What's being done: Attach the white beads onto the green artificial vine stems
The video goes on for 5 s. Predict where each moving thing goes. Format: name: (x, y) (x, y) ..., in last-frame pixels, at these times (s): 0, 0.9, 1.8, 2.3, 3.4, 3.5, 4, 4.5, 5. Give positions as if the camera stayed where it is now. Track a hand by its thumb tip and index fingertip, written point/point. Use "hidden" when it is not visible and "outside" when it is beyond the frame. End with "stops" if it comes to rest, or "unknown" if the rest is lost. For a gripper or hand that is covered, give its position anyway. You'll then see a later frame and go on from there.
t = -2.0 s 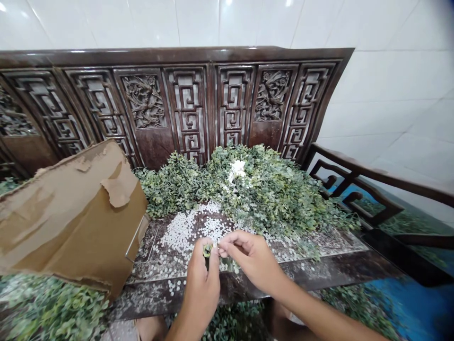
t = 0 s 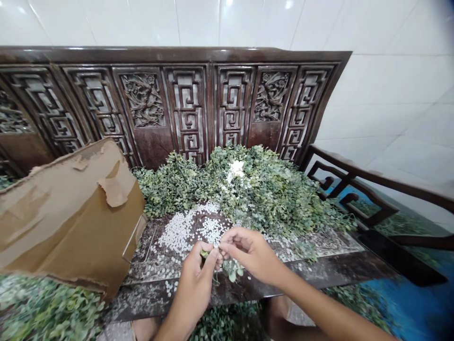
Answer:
green artificial vine sprig: (221, 263) (221, 266) (220, 266) (220, 266) (218, 260) (218, 260) (217, 262) (217, 262) (192, 247)
left hand: (219, 246)/(220, 259) (218, 247)/(218, 261) (218, 248)/(217, 263) (218, 247)/(216, 263) (216, 247)/(217, 262) (216, 248)/(217, 261) (217, 250)/(217, 262) (215, 248)/(217, 262) (205, 237)/(201, 243)
right hand: (222, 246)/(220, 248) (218, 250)/(217, 255) (218, 249)/(220, 261) (217, 249)/(218, 259) (222, 248)/(220, 252) (222, 248)/(220, 252) (222, 249)/(218, 254) (219, 250)/(214, 255) (227, 248)/(217, 242)

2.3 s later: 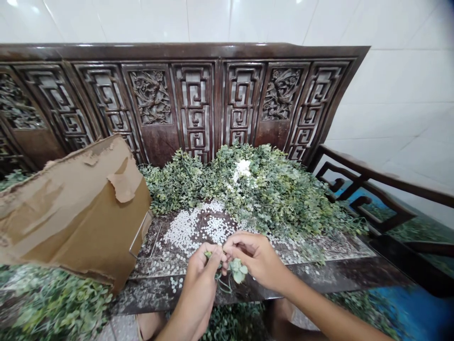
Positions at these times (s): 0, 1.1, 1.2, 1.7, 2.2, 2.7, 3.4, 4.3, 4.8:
green artificial vine sprig: (228, 265) (226, 259) (225, 259) (225, 261) (225, 261) (199, 245) (205, 249) (209, 254) (209, 257)
small white bead: hidden hidden hidden hidden hidden hidden (226, 232) (226, 247) (225, 247)
left hand: (227, 246)/(224, 262) (223, 246)/(224, 261) (224, 247)/(225, 260) (224, 249)/(225, 261) (223, 247)/(224, 261) (212, 235)/(207, 241) (221, 243)/(219, 246) (224, 249)/(225, 252) (222, 251)/(224, 257)
right hand: (226, 248)/(226, 258) (230, 247)/(227, 251) (230, 248)/(227, 251) (230, 248)/(226, 253) (227, 249)/(221, 254) (233, 247)/(222, 240) (227, 230)/(223, 236) (229, 246)/(230, 250) (228, 245)/(226, 253)

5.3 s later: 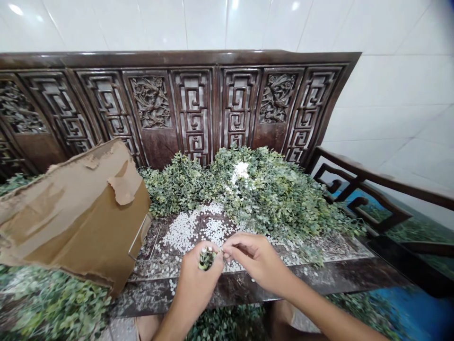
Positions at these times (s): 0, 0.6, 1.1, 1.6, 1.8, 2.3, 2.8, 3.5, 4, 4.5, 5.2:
green artificial vine sprig: (206, 258) (207, 257) (230, 310) (193, 216) (186, 199) hidden hidden hidden hidden hidden hidden
left hand: (220, 254)/(222, 259) (223, 248)/(222, 259) (234, 323)/(239, 312) unknown
right hand: (228, 248)/(224, 257) (228, 250)/(220, 258) (231, 267)/(227, 240) (214, 247)/(208, 235) (216, 244)/(214, 237) (221, 233)/(219, 236) (219, 216)/(218, 216) (226, 238)/(220, 238) (225, 232)/(221, 236) (222, 239)/(218, 244) (228, 236)/(221, 243)

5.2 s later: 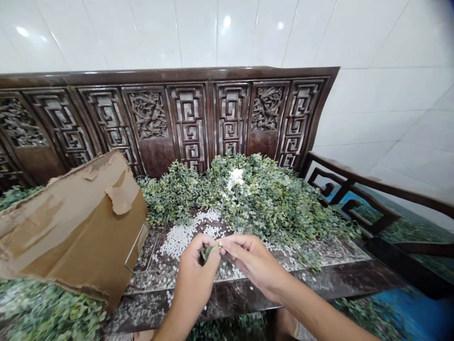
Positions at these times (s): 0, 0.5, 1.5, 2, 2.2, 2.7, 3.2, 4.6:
green artificial vine sprig: (209, 251) (210, 250) (209, 252) (210, 268) (210, 270) (211, 249) (211, 248) (231, 261)
left hand: (217, 247)/(217, 254) (216, 244)/(218, 254) (219, 244)/(219, 256) (203, 230)/(196, 247) (204, 231)/(196, 250) (225, 252)/(221, 243) (219, 245)/(219, 248) (240, 255)/(243, 264)
right hand: (222, 242)/(215, 250) (221, 241)/(216, 251) (222, 245)/(216, 255) (218, 242)/(222, 259) (211, 249)/(229, 268) (219, 243)/(227, 254) (233, 240)/(231, 240) (246, 244)/(249, 251)

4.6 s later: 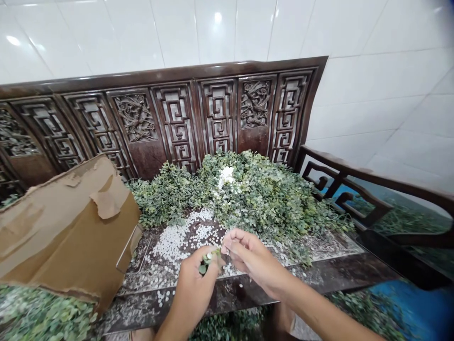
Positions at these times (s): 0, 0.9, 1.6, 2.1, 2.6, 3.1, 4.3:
green artificial vine sprig: (211, 260) (207, 254) (208, 247) (205, 241) (203, 264) (209, 278) (206, 270)
left hand: (219, 254)/(223, 262) (206, 239)/(200, 235) (207, 248)/(209, 236) (202, 245)/(197, 235) (193, 238)/(196, 237) (208, 250)/(210, 262) (203, 251)/(205, 265)
right hand: (223, 243)/(227, 250) (229, 239)/(220, 244) (215, 247)/(222, 260) (214, 249)/(224, 261) (222, 245)/(221, 240) (211, 241)/(213, 249) (205, 246)/(208, 258)

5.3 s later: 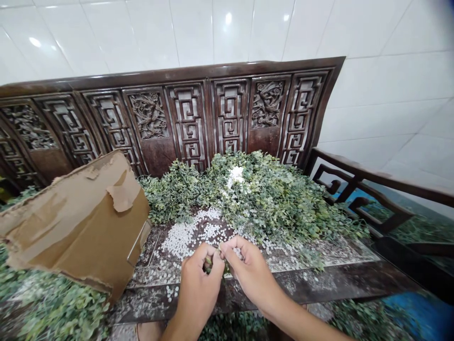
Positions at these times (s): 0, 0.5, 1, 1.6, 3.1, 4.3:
green artificial vine sprig: (216, 264) (214, 269) (210, 265) (207, 252) (207, 257) (212, 267)
left hand: (218, 254)/(218, 267) (215, 254)/(217, 269) (200, 239)/(204, 254) (218, 252)/(202, 241) (216, 251)/(216, 254) (212, 253)/(211, 266)
right hand: (222, 243)/(224, 258) (218, 245)/(218, 259) (229, 232)/(228, 238) (217, 243)/(221, 251) (218, 239)/(216, 243) (217, 246)/(212, 250)

